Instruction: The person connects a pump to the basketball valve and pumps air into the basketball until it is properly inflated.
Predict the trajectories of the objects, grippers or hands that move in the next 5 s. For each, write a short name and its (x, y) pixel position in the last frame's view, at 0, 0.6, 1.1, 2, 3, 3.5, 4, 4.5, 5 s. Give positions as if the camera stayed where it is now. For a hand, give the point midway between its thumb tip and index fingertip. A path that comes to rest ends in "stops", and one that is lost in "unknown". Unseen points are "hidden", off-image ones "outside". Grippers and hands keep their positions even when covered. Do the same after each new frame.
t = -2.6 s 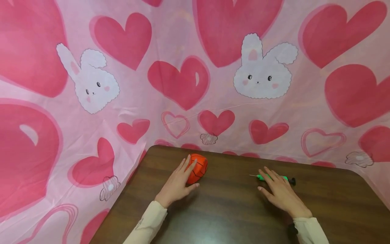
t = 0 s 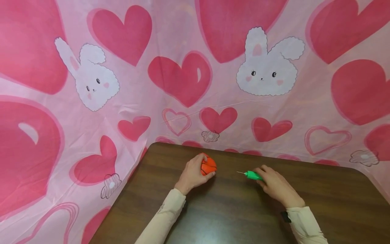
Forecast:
small orange basketball: (207, 167) (212, 168) (215, 170) (215, 171) (215, 169) (218, 172) (219, 173) stops
green hand pump with black plunger: (262, 178) (254, 180) (252, 182) (250, 185) (247, 181) (241, 183) (238, 183) stops
left hand: (211, 169) (217, 174) (220, 177) (220, 176) (214, 170) (218, 174) stops
right hand: (256, 180) (248, 183) (245, 185) (247, 186) (248, 187) (242, 189) (239, 188) (238, 189) (241, 192)

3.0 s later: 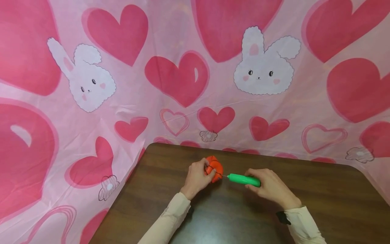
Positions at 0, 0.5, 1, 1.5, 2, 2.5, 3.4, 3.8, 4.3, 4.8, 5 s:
small orange basketball: (213, 169) (216, 172) (217, 173) (217, 174) (218, 175) (217, 176) stops
green hand pump with black plunger: (245, 180) (240, 182) (236, 183) (235, 184) (235, 186) (232, 187) (228, 183) (230, 181) (231, 181) stops
left hand: (212, 170) (217, 174) (219, 175) (219, 175) (219, 176) (220, 177) (215, 173) (215, 171) (213, 168) stops
right hand: (247, 186) (240, 188) (238, 188) (236, 189) (239, 191) (235, 193) (226, 187) (230, 186) (230, 185) stops

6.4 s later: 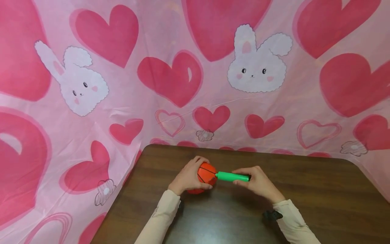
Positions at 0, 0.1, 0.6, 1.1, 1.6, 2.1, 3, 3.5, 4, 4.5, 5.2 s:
left hand: (212, 177) (212, 177) (216, 172) (232, 169) (242, 174) (242, 175) (242, 175) (239, 173) stops
right hand: (232, 181) (234, 180) (244, 176) (247, 175) (250, 175) (254, 175) (258, 174) (267, 171) (282, 167) (282, 168) (268, 170)

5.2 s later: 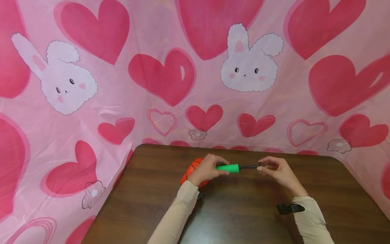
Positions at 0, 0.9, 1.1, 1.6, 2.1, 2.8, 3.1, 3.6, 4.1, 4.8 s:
right hand: (260, 168) (247, 171) (248, 172) (252, 172) (269, 168) (273, 168) (271, 167) (258, 170) (247, 172) (246, 172)

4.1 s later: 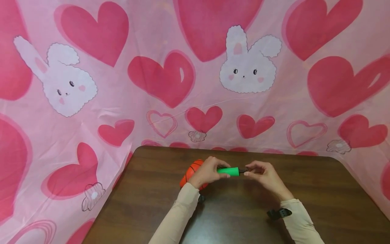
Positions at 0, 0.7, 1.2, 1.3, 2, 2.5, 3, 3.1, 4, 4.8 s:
right hand: (246, 173) (246, 174) (258, 169) (262, 169) (271, 166) (263, 168) (249, 170) (247, 171) (246, 172) (270, 166)

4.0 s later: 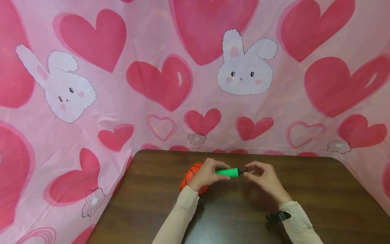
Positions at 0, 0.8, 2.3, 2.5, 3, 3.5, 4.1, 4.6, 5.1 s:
right hand: (246, 173) (269, 167) (243, 175) (244, 174) (246, 174) (262, 169) (270, 167) (269, 167) (262, 168)

